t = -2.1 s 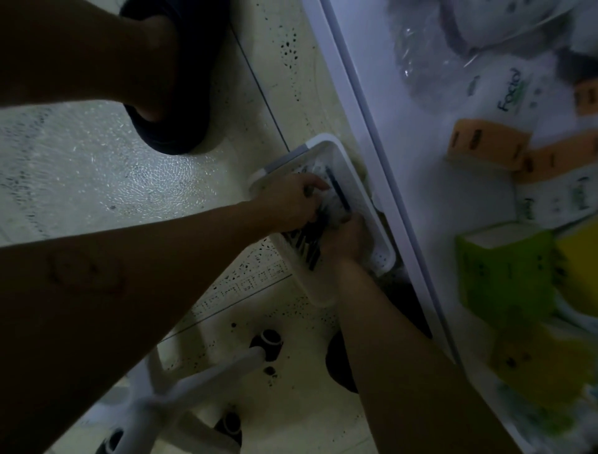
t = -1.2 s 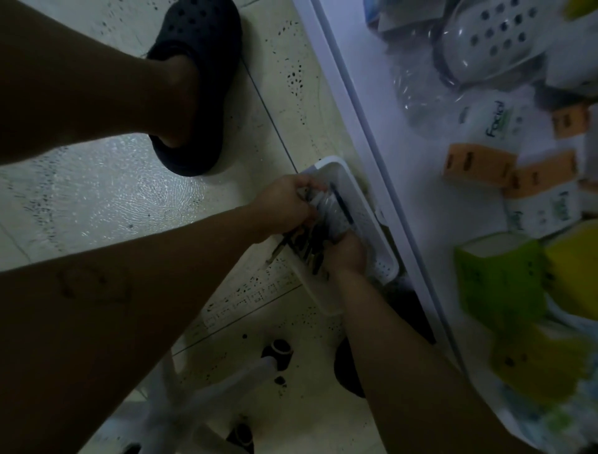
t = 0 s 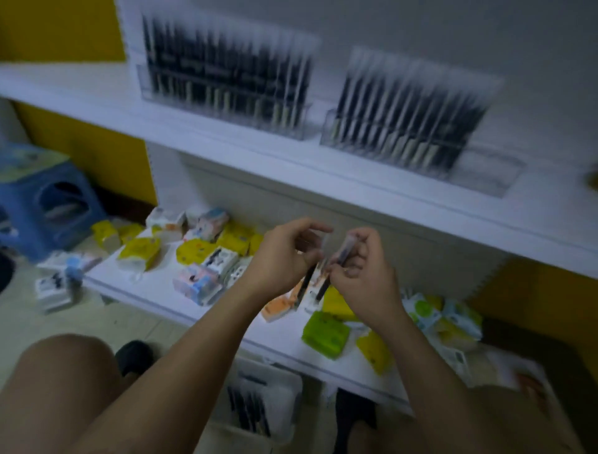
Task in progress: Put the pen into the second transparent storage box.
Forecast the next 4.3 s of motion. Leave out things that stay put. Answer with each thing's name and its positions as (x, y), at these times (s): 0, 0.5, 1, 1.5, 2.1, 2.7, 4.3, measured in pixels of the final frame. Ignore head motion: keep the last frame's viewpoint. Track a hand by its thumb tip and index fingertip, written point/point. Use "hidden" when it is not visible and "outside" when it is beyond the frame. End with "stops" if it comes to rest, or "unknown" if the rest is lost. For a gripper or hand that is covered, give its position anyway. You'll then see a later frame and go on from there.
black pen with clear cap: (309, 276) (455, 177) (546, 92) (513, 92) (511, 95) (485, 125) hidden
black pen with clear cap: (333, 274) (485, 182) (563, 113) (512, 116) (498, 125) (496, 128) hidden
left hand: (319, 256)/(332, 232) (476, 152)/(500, 116) (573, 67)/(591, 32) (534, 63)/(549, 37) (532, 64)/(546, 41) (514, 81)/(514, 69) (273, 332)/(268, 311)
right hand: (331, 264)/(342, 243) (487, 152)/(526, 115) (584, 75)/outside (521, 90)/(544, 61) (503, 126)/(522, 71) (502, 134)/(522, 73) (284, 337)/(287, 310)

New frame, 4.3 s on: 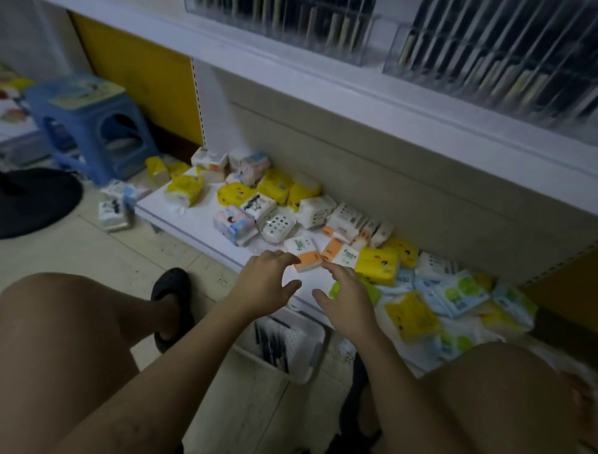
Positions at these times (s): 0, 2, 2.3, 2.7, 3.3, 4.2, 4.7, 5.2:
black pen with clear cap: hidden hidden (269, 342) (271, 326) (291, 259) (570, 117) outside outside
black pen with clear cap: hidden hidden (285, 342) (284, 320) (314, 270) outside outside outside
left hand: (303, 279)/(300, 257) (276, 325)/(275, 324) (264, 326)/(264, 332) (265, 313)/(267, 306) (297, 248)/(299, 252) outside outside outside
right hand: (313, 286)/(320, 260) (276, 356)/(273, 348) (280, 345)/(278, 352) (283, 329)/(286, 322) (310, 265)/(322, 288) outside outside outside

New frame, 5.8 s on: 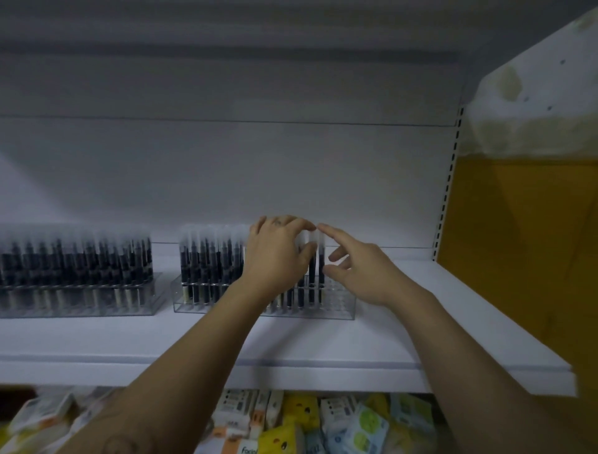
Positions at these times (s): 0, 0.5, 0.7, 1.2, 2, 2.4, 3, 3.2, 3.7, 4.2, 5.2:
left hand: (316, 237)/(314, 219) (278, 271)/(279, 235) (229, 313)/(231, 280) outside outside outside outside outside outside outside outside
right hand: (322, 264)/(318, 218) (289, 285)/(289, 230) (234, 329)/(233, 276) outside outside outside outside outside outside outside outside

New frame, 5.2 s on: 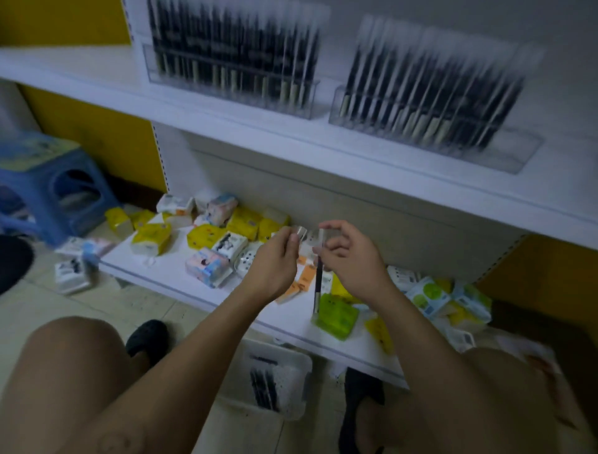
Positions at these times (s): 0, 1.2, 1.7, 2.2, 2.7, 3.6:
black pen with clear cap: (292, 249) (537, 73) (544, 67) (512, 98) (514, 100) hidden
black pen with clear cap: (319, 274) (585, 71) (563, 70) (535, 97) (529, 102) hidden
left hand: (298, 234)/(299, 247) (576, 31)/outside (576, 27)/outside (548, 51)/(549, 29) (537, 62)/(547, 23) (301, 280)/(296, 255)
right hand: (317, 250)/(317, 233) (597, 42)/outside (575, 41)/outside (544, 79)/(551, 51) (555, 79)/(574, 33) (312, 284)/(312, 258)

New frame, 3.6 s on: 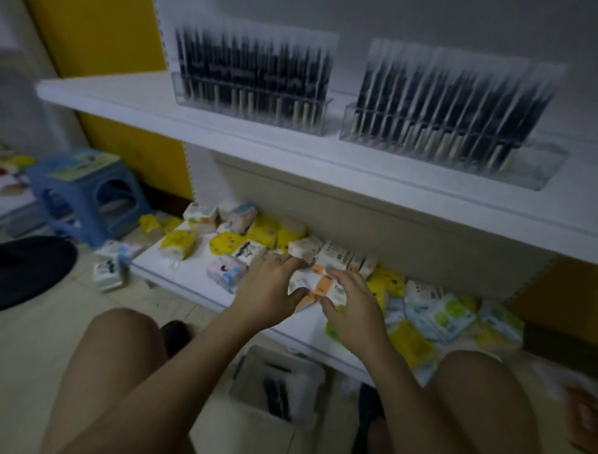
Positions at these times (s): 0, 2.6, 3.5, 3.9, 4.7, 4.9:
black pen with clear cap: hidden (271, 389) (272, 330) (283, 283) (431, 197) (519, 148)
black pen with clear cap: hidden (291, 394) (304, 351) (312, 321) (467, 201) (547, 154)
left hand: (310, 289)/(306, 264) (267, 372)/(266, 380) (275, 320)/(271, 311) (292, 272)/(293, 265) (465, 149)/(473, 126) (559, 96)/(583, 72)
right hand: (320, 293)/(322, 268) (274, 399)/(281, 388) (295, 348)/(300, 332) (305, 295)/(304, 294) (471, 164)/(498, 129) (564, 113)/outside

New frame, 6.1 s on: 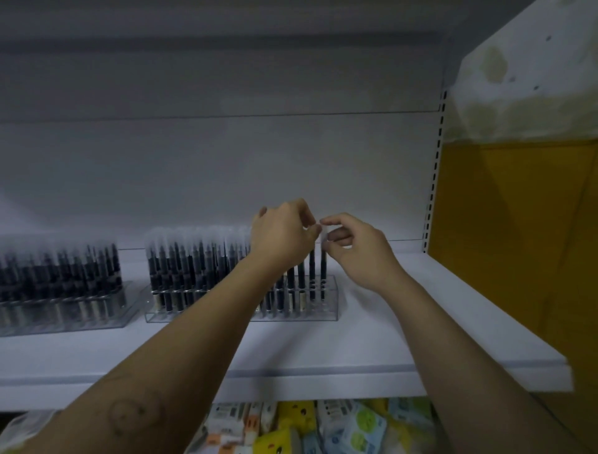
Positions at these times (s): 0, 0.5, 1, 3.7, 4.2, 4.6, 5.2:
black pen with clear cap: (312, 264) (305, 276) hidden hidden hidden hidden hidden
black pen with clear cap: (323, 263) (317, 274) hidden hidden hidden hidden hidden
left hand: (321, 218)/(313, 219) (284, 241)/(285, 221) outside/(80, 440) outside outside outside outside
right hand: (325, 240)/(319, 222) (301, 249)/(302, 201) outside/(93, 435) outside outside outside outside

